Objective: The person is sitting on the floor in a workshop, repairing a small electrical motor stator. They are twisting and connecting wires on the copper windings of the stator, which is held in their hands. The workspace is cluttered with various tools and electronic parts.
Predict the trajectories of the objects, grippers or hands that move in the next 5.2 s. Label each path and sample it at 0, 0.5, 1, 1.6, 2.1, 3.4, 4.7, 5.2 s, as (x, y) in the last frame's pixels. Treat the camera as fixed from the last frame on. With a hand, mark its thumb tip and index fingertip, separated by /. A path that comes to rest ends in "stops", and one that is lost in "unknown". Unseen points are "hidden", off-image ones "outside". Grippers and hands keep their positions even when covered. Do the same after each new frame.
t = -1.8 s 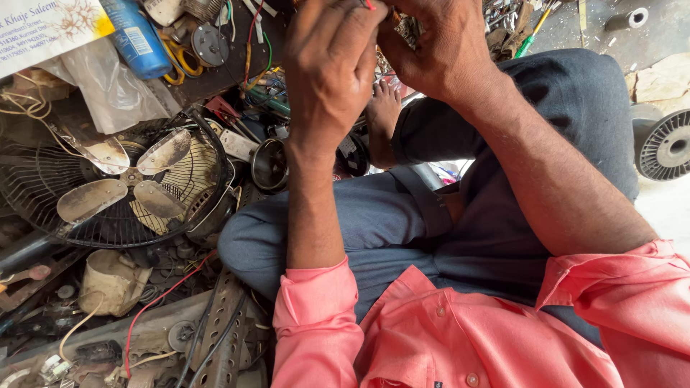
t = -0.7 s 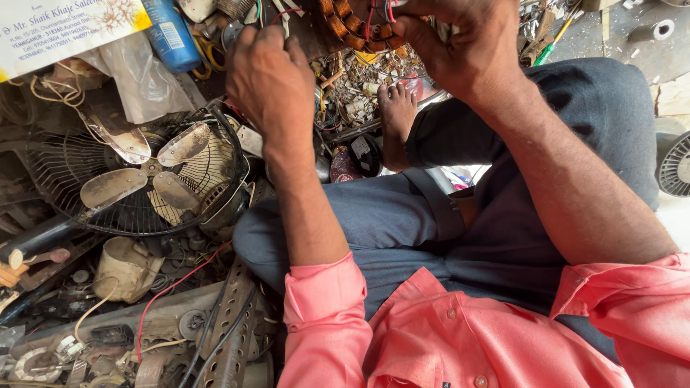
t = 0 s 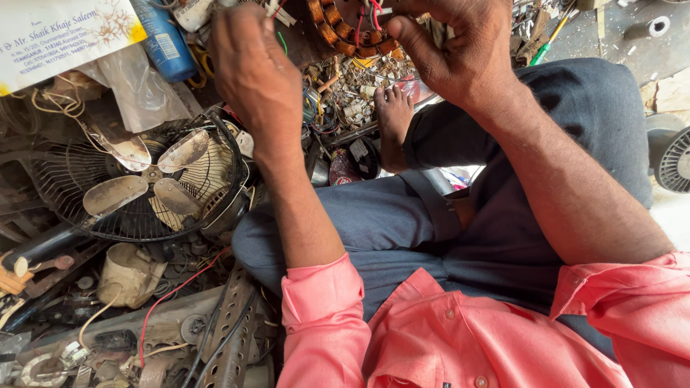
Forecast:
copper-wound motor stator with lead wires: (356, 19) (366, 11) (370, 2) (370, 2) (370, 2) outside (378, 7) (379, 12)
small pale piece of sandpaper: hidden (305, 27) (398, 56) (400, 61) hidden hidden (395, 8) hidden
left hand: (265, 18)/(260, 10) (290, 32)/(284, 21) (396, 62)/(393, 41) (397, 55)/(392, 48) (325, 46)/(322, 30) (378, 23)/(374, 12) (380, 20)/(375, 6) (379, 17)/(373, 4)
right hand: (393, 25)/(401, 18) (412, 28)/(417, 9) (418, 59)/(414, 43) (406, 57)/(415, 55) (445, 7)/(431, 10) (396, 30)/(399, 21) (406, 7)/(397, 4) (401, 13)/(395, 17)

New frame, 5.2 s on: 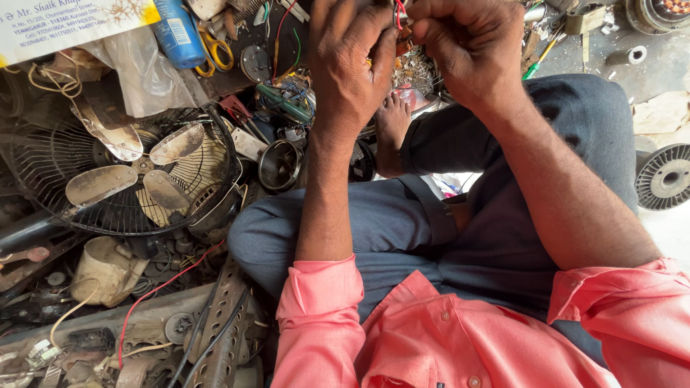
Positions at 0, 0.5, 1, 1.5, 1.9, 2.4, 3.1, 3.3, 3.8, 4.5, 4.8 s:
copper-wound motor stator with lead wires: (399, 17) (403, 15) (403, 18) (405, 20) (405, 22) (405, 23) (403, 26) (403, 26) (401, 26) (400, 31) (398, 32)
right hand: (418, 20)/(412, 24) (418, 16)/(414, 9) (421, 20)/(416, 18) (423, 24)/(418, 18) (421, 19)/(413, 29) (421, 18)/(418, 22) (418, 25)/(415, 23) (420, 20)/(414, 21) (417, 19)/(413, 19) (424, 16)/(422, 26) (421, 20)/(410, 27)

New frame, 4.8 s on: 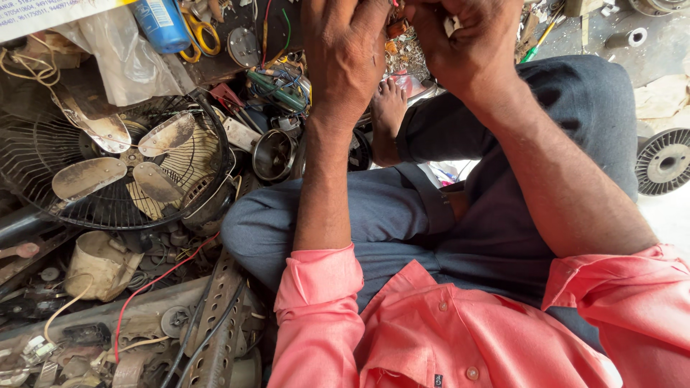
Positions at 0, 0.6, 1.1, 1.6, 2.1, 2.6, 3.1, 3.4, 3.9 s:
copper-wound motor stator with lead wires: (396, 15) (392, 14) (398, 10) (397, 11) (394, 13) (395, 14) (385, 18) (382, 13) (388, 15)
left hand: (385, 8)/outside outside (383, 7)/outside (396, 6)/outside (392, 5)/outside (388, 3)/outside (375, 2)/outside (372, 2)/outside (384, 13)/(380, 10)
right hand: (420, 3)/(408, 10) (404, 4)/(392, 9) (425, 7)/(415, 10) (409, 14)/(406, 14) (405, 1)/(405, 10) (426, 2)/(426, 14) (414, 12)/(404, 11) (388, 18)/(393, 12) (414, 17)/(407, 13)

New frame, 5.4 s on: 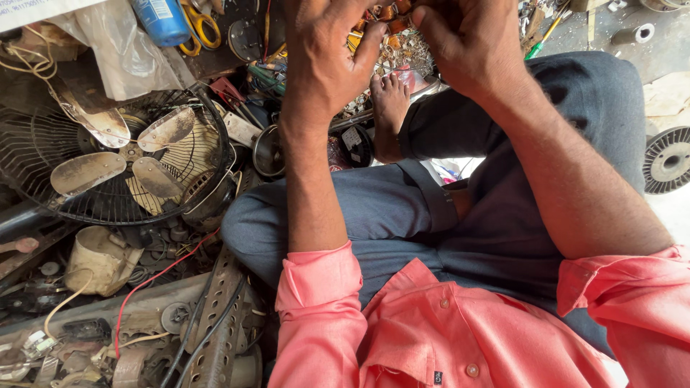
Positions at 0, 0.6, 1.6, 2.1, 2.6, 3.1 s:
copper-wound motor stator with lead wires: (388, 11) (389, 11) (400, 13) (399, 19) hidden hidden
left hand: (382, 21)/outside (389, 22)/(384, 5) (391, 6)/outside (396, 14)/outside (396, 13)/outside (401, 14)/(399, 8)
right hand: (425, 12)/(422, 11) (428, 13)/(426, 17) (426, 13)/(425, 15) (414, 25)/(408, 14) (418, 25)/(411, 11) (410, 9)/(409, 19)

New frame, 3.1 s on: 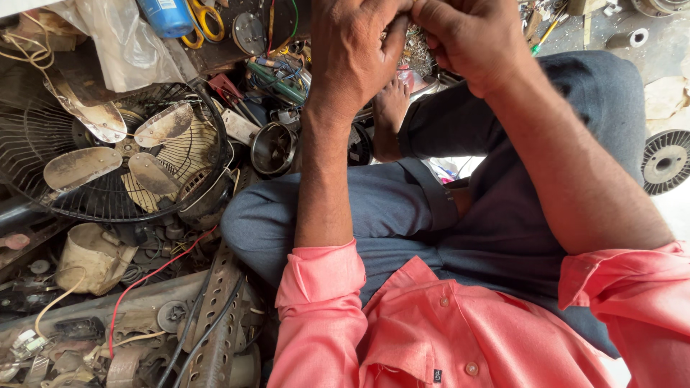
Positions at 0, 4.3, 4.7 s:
right hand: (417, 6)/(415, 17) (432, 20)/(421, 11) (426, 8)/(429, 21)

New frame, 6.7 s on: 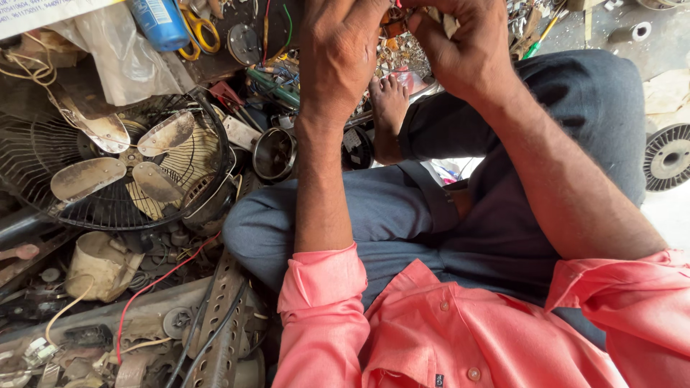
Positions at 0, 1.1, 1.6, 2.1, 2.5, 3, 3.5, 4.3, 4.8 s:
copper-wound motor stator with lead wires: (394, 15) (386, 18) (385, 18) (387, 19) (390, 20) (388, 19) (382, 20) (374, 18) (373, 18)
small pale piece of sandpaper: (450, 24) (432, 21) (443, 20) hidden hidden hidden hidden hidden (424, 21)
left hand: (384, 2)/outside (380, 1)/outside (374, 6)/outside (378, 8)/outside (378, 6)/(385, 10) (377, 7)/outside (371, 2)/outside unknown
right hand: (418, 18)/(406, 9) (402, 14)/(402, 16) (404, 16)/(408, 12) unknown

